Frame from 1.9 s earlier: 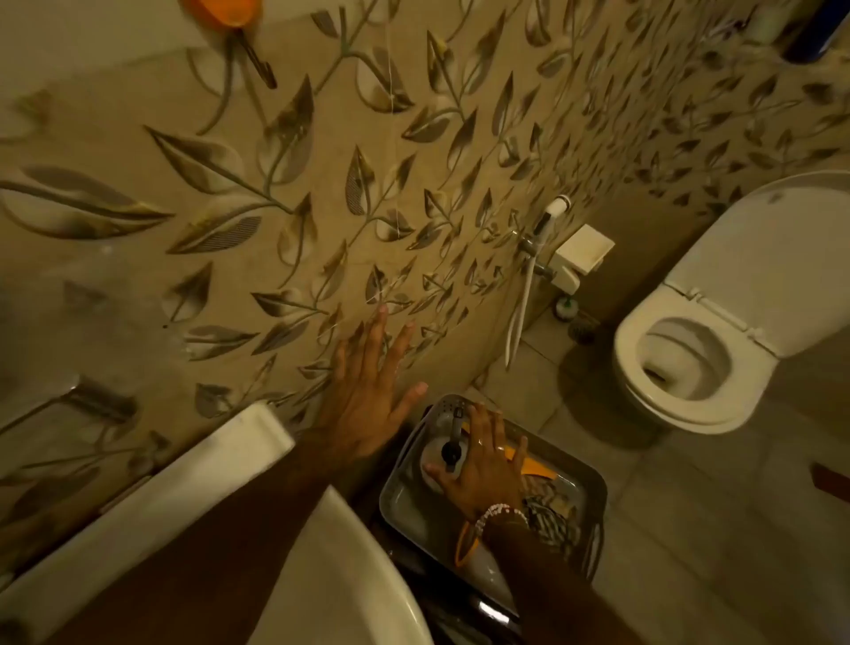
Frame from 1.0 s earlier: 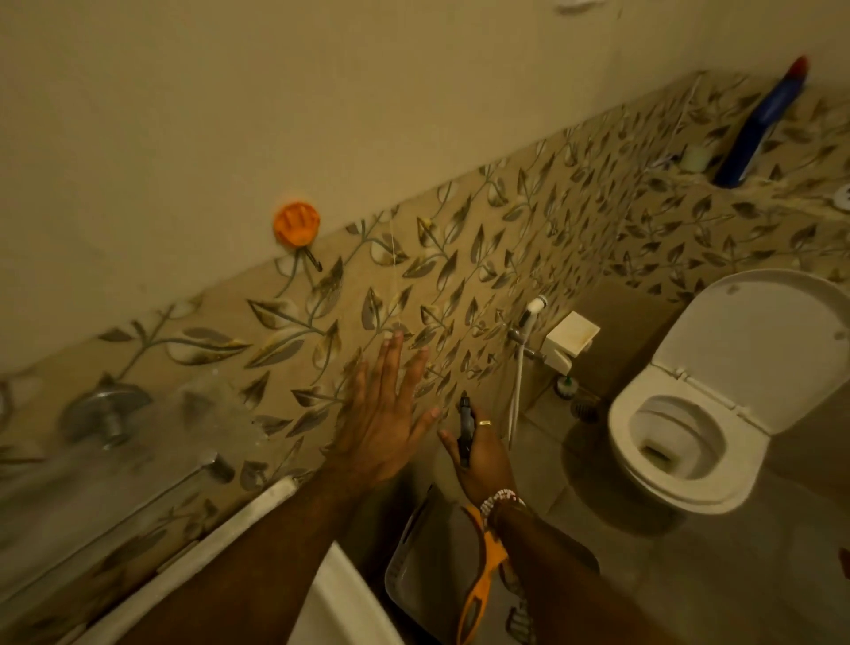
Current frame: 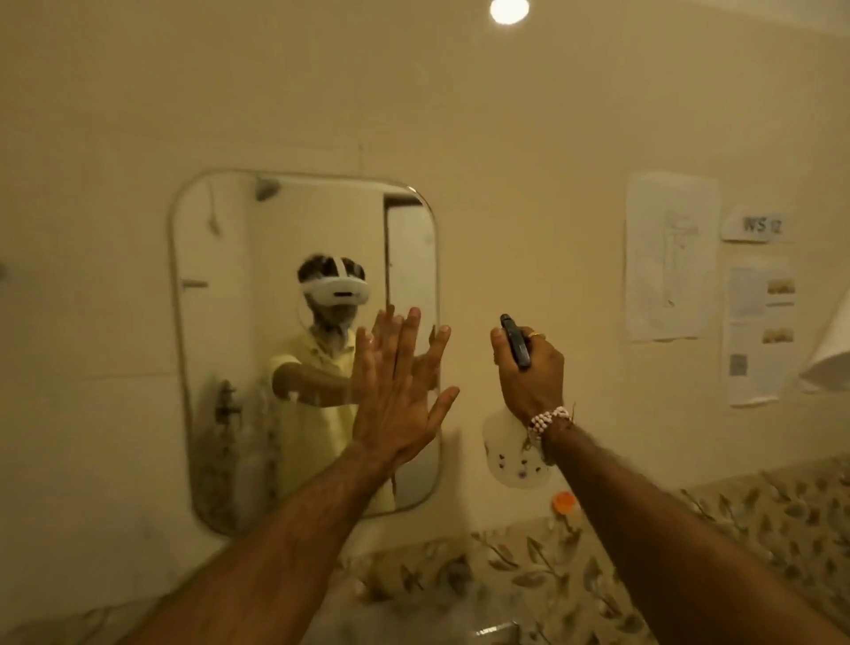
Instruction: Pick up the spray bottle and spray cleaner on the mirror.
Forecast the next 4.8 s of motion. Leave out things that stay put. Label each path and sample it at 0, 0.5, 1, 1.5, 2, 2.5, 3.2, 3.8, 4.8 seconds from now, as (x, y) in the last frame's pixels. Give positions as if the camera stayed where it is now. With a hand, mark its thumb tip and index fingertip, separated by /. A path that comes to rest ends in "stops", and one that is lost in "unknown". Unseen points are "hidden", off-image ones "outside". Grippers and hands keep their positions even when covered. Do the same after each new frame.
white spray bottle with black nozzle: (517, 419) (423, 349) (310, 368) (427, 397) (324, 425) (409, 442) (407, 497) (309, 584) outside
left hand: (448, 381)/(430, 323) (315, 320)/(288, 252) (230, 306)/(188, 238) (279, 331)/(243, 264) (206, 353)/(166, 284) (238, 371)/(199, 307) (237, 419)/(201, 356) (196, 462)/(158, 398) (190, 523)/(157, 458)
right hand: (491, 326)/(491, 350) (410, 231)/(415, 271) (280, 248)/(282, 279) (414, 284)/(412, 315) (286, 308)/(299, 325) (386, 340)/(388, 364) (393, 395)/(399, 405) (268, 471)/(278, 486) (265, 538)/(275, 559)

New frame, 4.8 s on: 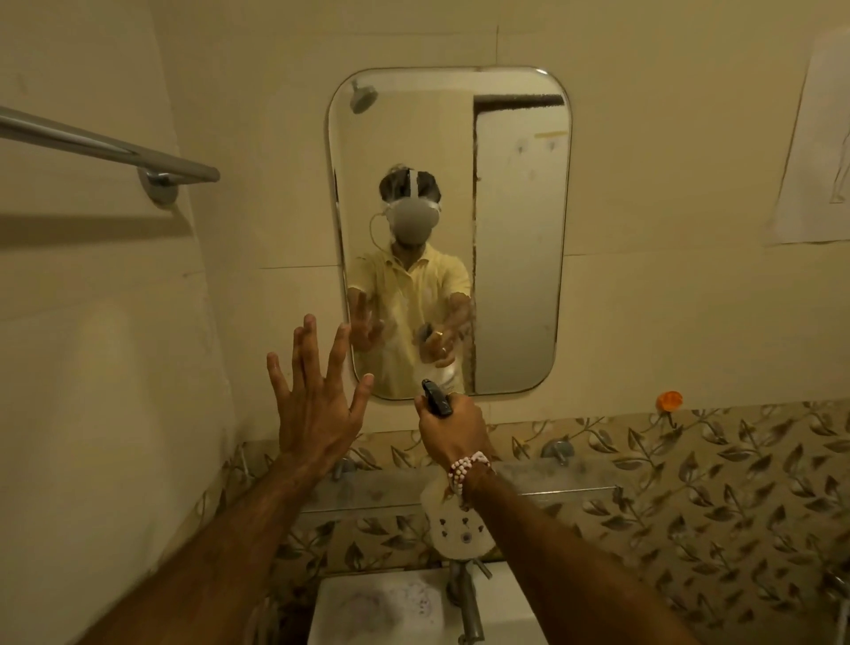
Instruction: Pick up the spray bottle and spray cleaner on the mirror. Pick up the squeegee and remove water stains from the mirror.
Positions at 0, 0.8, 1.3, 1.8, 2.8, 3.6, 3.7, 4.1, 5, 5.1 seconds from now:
white spray bottle with black nozzle: (454, 485) (633, 501) (758, 538) outside outside outside outside outside hidden hidden
orange squeegee: hidden outside outside outside outside outside outside outside (806, 297) (756, 251)
left hand: (367, 377)/(336, 328) (568, 408)/(548, 358) (724, 481)/(704, 430) (718, 580)/(706, 532) outside/(714, 601) (723, 637)/(712, 597) (724, 625)/(710, 587) (770, 574)/(754, 535) (705, 308)/(694, 257) (658, 282)/(648, 229)
right hand: (420, 394)/(428, 411) (625, 407)/(630, 435) (728, 473)/(748, 475) (708, 616)/(748, 604) outside unknown

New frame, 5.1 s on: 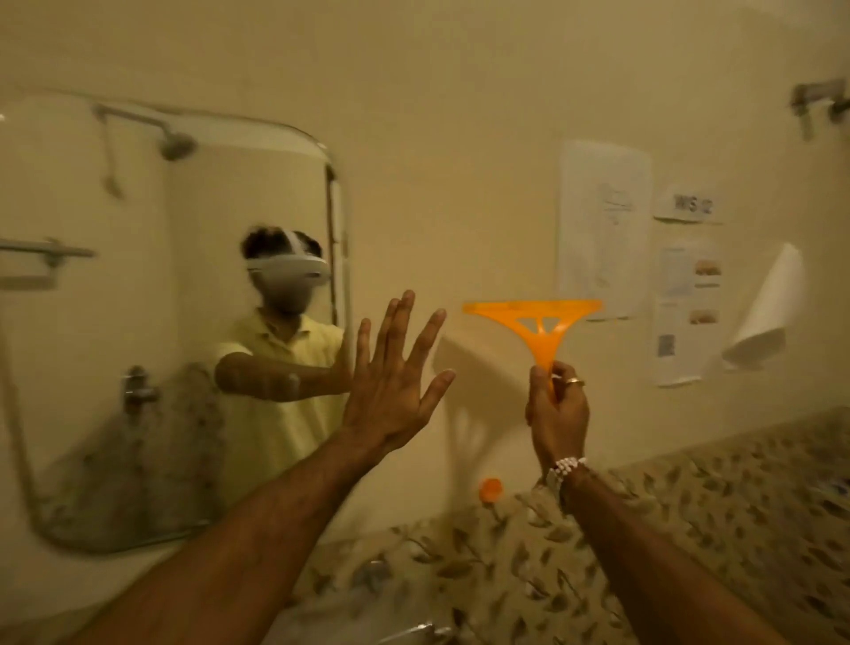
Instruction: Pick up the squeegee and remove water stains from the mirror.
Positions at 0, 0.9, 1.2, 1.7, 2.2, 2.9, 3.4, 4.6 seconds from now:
orange squeegee: (539, 335) (30, 114) outside (86, 139) (220, 146) (306, 180) (309, 255) (186, 172)
left hand: (448, 370)/(435, 311) (6, 305)/outside outside (13, 290)/outside (103, 293)/(62, 223) (127, 302)/(90, 228) (142, 318)/(105, 243) (42, 308)/outside
right hand: (539, 366)/(536, 370) (88, 138)/(124, 139) (41, 130)/(80, 130) (135, 152)/(162, 152) (264, 168)/(280, 161) (336, 205)/(343, 238) (329, 282)/(329, 312) (217, 197)/(215, 235)

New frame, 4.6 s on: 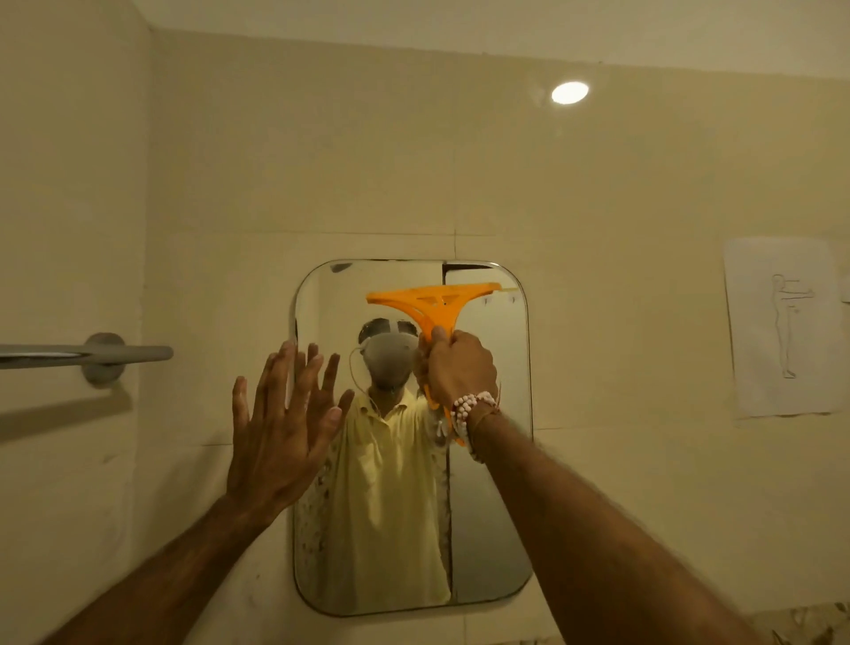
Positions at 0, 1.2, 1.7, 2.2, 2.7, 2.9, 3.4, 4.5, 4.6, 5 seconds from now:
orange squeegee: (436, 310) (365, 321) (361, 459) (346, 344) (354, 486) (360, 532) (397, 398) (465, 402) (471, 434) (491, 537)
left hand: (331, 408)/(307, 354) (280, 419)/(258, 371) (283, 426)/(262, 377) (261, 431)/(239, 384) (286, 447)/(268, 401) (289, 453)/(270, 408) (307, 437)/(285, 392) (356, 445)/(335, 397) (354, 448)/(334, 401) (366, 445)/(345, 397)
right hand: (444, 322)/(437, 349) (364, 334)/(353, 368) (365, 485)/(357, 525) (346, 359)/(343, 394) (361, 523)/(368, 564) (373, 569)/(384, 611) (405, 420)/(400, 457) (470, 428)/(449, 459) (475, 460)/(455, 491) (499, 562)/(493, 616)

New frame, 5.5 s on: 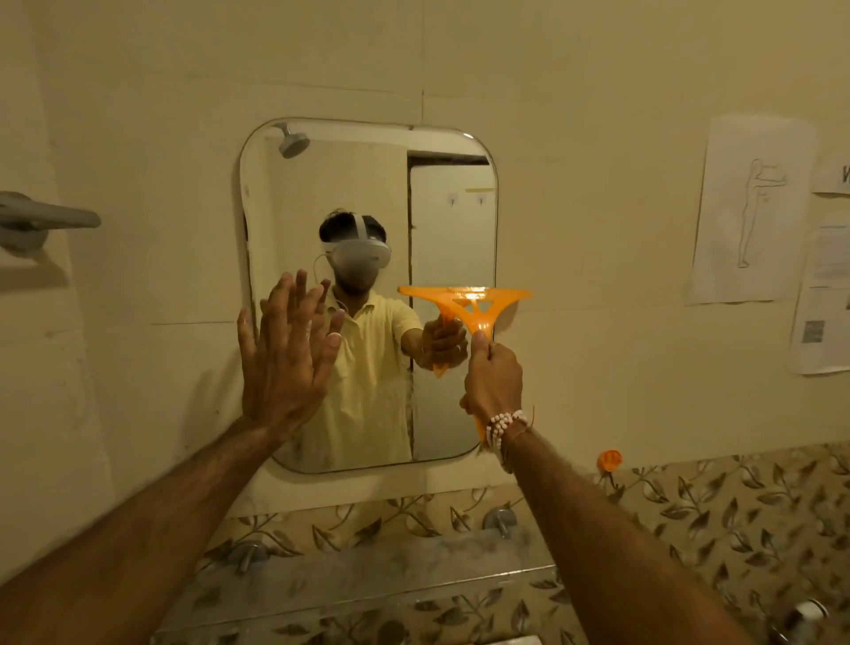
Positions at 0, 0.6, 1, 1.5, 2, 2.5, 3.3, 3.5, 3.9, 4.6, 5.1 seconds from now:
orange squeegee: (473, 311) (446, 415) (299, 402) (359, 418) (497, 428) (351, 443) (326, 455) (377, 458) (464, 452) (529, 442) (641, 471)
left hand: (329, 332)/(308, 283) (310, 350)/(292, 304) (230, 353)/(211, 312) (312, 354)/(298, 312) (382, 361)/(370, 320) (295, 375)/(286, 333) (262, 420)/(250, 381) (297, 419)/(287, 381) (388, 415)/(372, 373) (446, 415)/(429, 372) (545, 442)/(536, 396)
right hand: (478, 337)/(463, 370) (446, 444)/(444, 481) (313, 425)/(340, 447) (383, 437)/(407, 451) (522, 444)/(543, 459) (376, 467)/(405, 480) (348, 471)/(376, 482) (401, 475)/(428, 484) (493, 463)/(518, 469) (561, 459)/(576, 471) (659, 511)/(650, 519)

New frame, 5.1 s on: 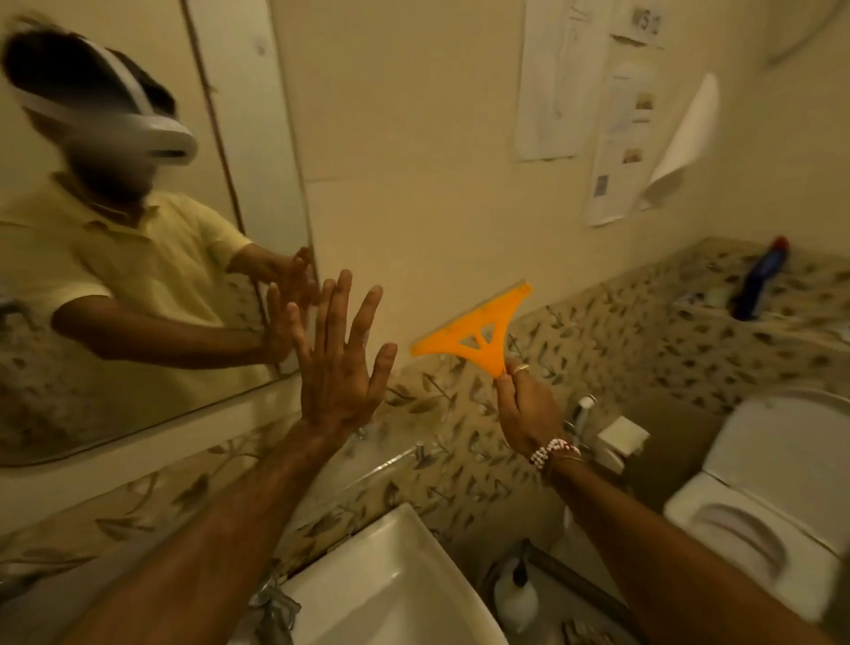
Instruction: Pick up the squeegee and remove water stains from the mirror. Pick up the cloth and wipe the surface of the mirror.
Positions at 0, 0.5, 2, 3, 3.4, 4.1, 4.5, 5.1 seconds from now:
orange squeegee: (483, 339) (596, 427) (560, 618) hidden hidden hidden hidden hidden
striped cloth: (584, 633) (584, 633) outside (545, 407) (402, 244) outside outside outside
left hand: (389, 335)/(371, 283) (549, 400)/(541, 358) (548, 562)/(540, 532) (523, 378)/(513, 337) (361, 264)/(338, 197) outside outside outside
right hand: (502, 372)/(494, 382) (604, 458)/(595, 460) outside/(599, 639) (546, 403)/(548, 389) (409, 235)/(407, 210) outside outside outside

